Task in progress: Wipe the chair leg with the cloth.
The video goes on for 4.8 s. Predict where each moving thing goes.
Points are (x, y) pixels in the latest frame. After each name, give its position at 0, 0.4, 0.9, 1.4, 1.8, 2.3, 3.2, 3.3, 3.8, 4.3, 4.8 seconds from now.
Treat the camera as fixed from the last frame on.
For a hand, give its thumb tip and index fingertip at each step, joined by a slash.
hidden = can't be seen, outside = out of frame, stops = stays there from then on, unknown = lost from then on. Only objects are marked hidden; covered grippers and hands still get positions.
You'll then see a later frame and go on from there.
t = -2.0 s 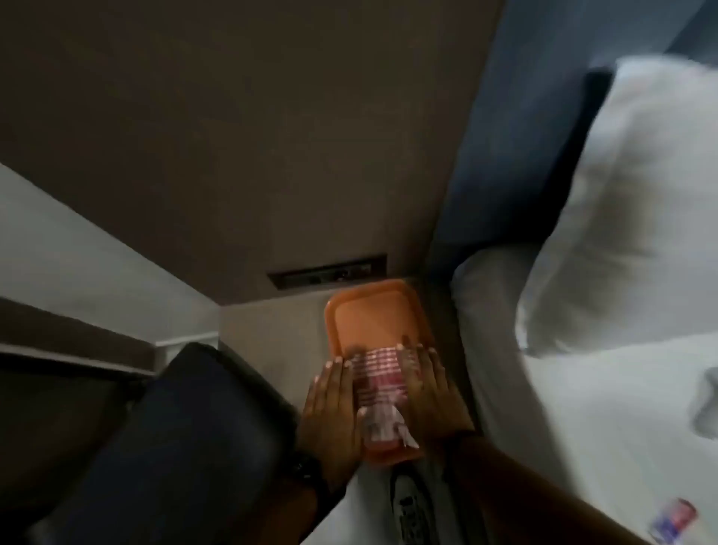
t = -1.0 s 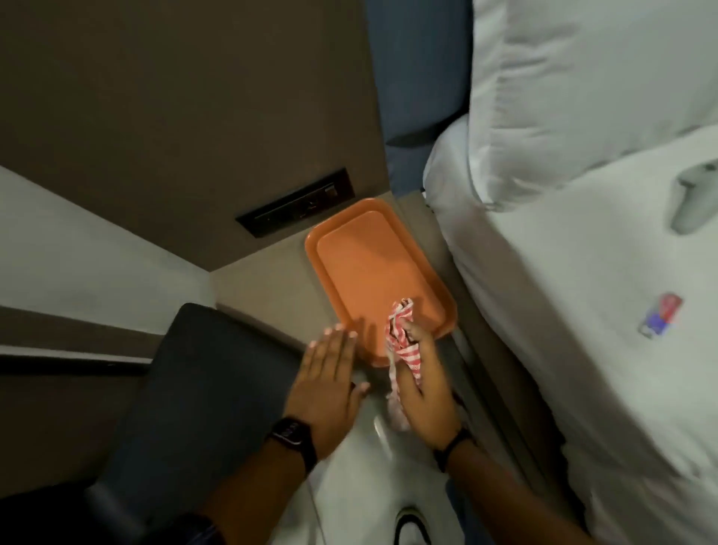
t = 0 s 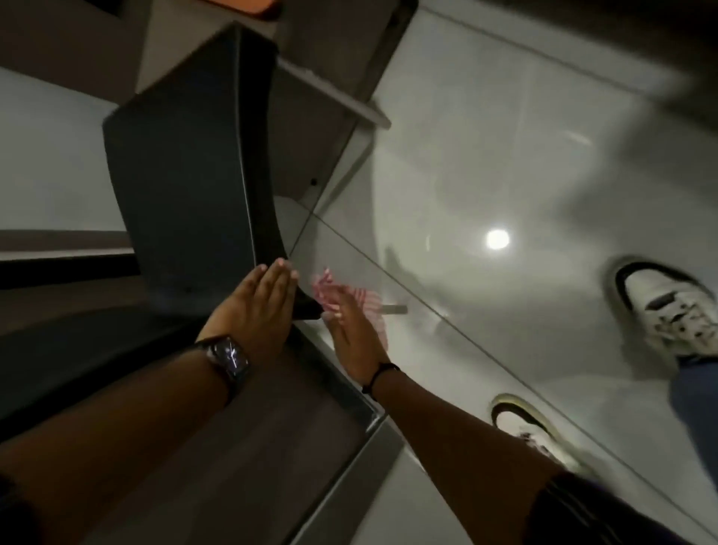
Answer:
red and white checked cloth: (350, 303) (375, 309) (385, 309) (381, 302) (383, 305) (382, 312) (357, 298) (373, 301) (347, 304) (340, 289) (346, 288)
left hand: (289, 313)/(291, 267) (303, 319)/(303, 273) (283, 318)/(294, 273) (287, 315)/(298, 274) (280, 321)/(294, 281) (282, 317)/(300, 279) (246, 344)/(271, 303) (249, 342)/(273, 301) (242, 338)/(266, 298) (277, 307)/(269, 289) (311, 297)/(297, 254)
right hand: (322, 309)/(322, 283) (357, 303)/(345, 295) (374, 311)/(360, 307) (364, 289)/(356, 281) (368, 296)/(359, 288) (371, 300)/(368, 292) (338, 290)/(339, 265) (366, 292)/(364, 282) (333, 289)/(339, 279) (315, 287)/(313, 265) (330, 292)/(324, 275)

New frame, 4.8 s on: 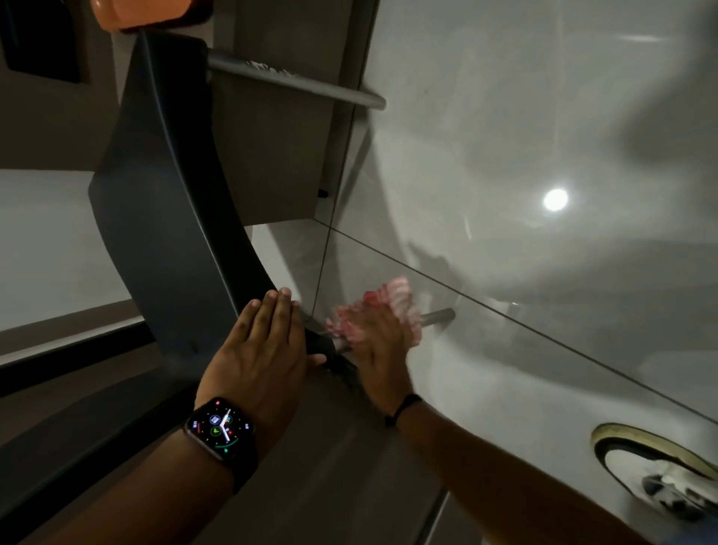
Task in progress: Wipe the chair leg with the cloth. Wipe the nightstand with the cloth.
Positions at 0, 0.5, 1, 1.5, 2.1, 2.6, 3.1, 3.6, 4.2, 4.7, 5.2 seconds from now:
red and white checked cloth: (377, 315) (374, 309) outside (320, 73) (310, 64) (318, 85) (326, 100) (308, 98) (238, 46) (296, 87) (329, 101)
left hand: (318, 351)/(295, 294) (298, 216)/(255, 169) (183, 46)/(164, 34) (196, 51)/(168, 26) (193, 57)/(157, 18) (187, 49)/(156, 18) (184, 51)/(161, 20) (182, 51)/(161, 20) (184, 50)/(162, 23) (183, 48)/(160, 18) (177, 44)/(161, 17)
right hand: (357, 325)/(345, 306) (397, 279)/(354, 293) outside (309, 63)/(306, 73) (284, 43)/(285, 61) (311, 60)/(299, 71) (337, 77)/(326, 93) (306, 85)/(282, 97) (226, 52)/(204, 27) (299, 65)/(282, 77) (343, 73)/(312, 94)

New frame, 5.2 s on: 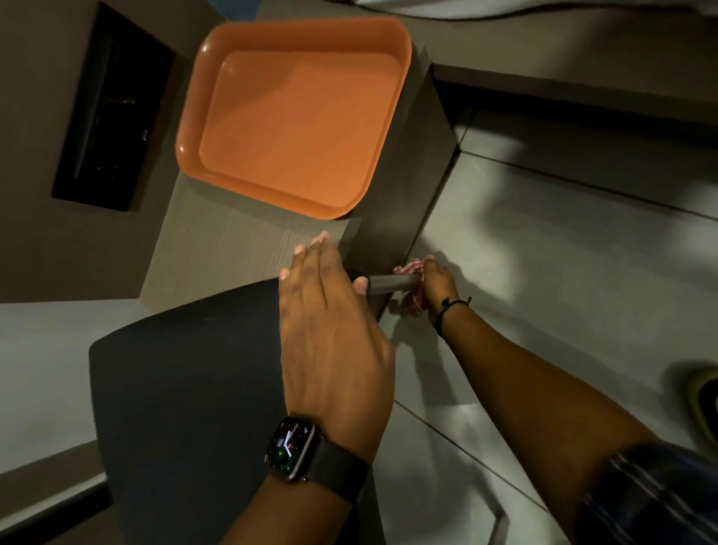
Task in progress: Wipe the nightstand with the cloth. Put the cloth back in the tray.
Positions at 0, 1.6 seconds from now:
red and white checked cloth: (415, 283) (293, 122)
left hand: (352, 284)/(327, 242) (321, 149)/(273, 141)
right hand: (431, 258)/(400, 275) (317, 109)/(286, 75)

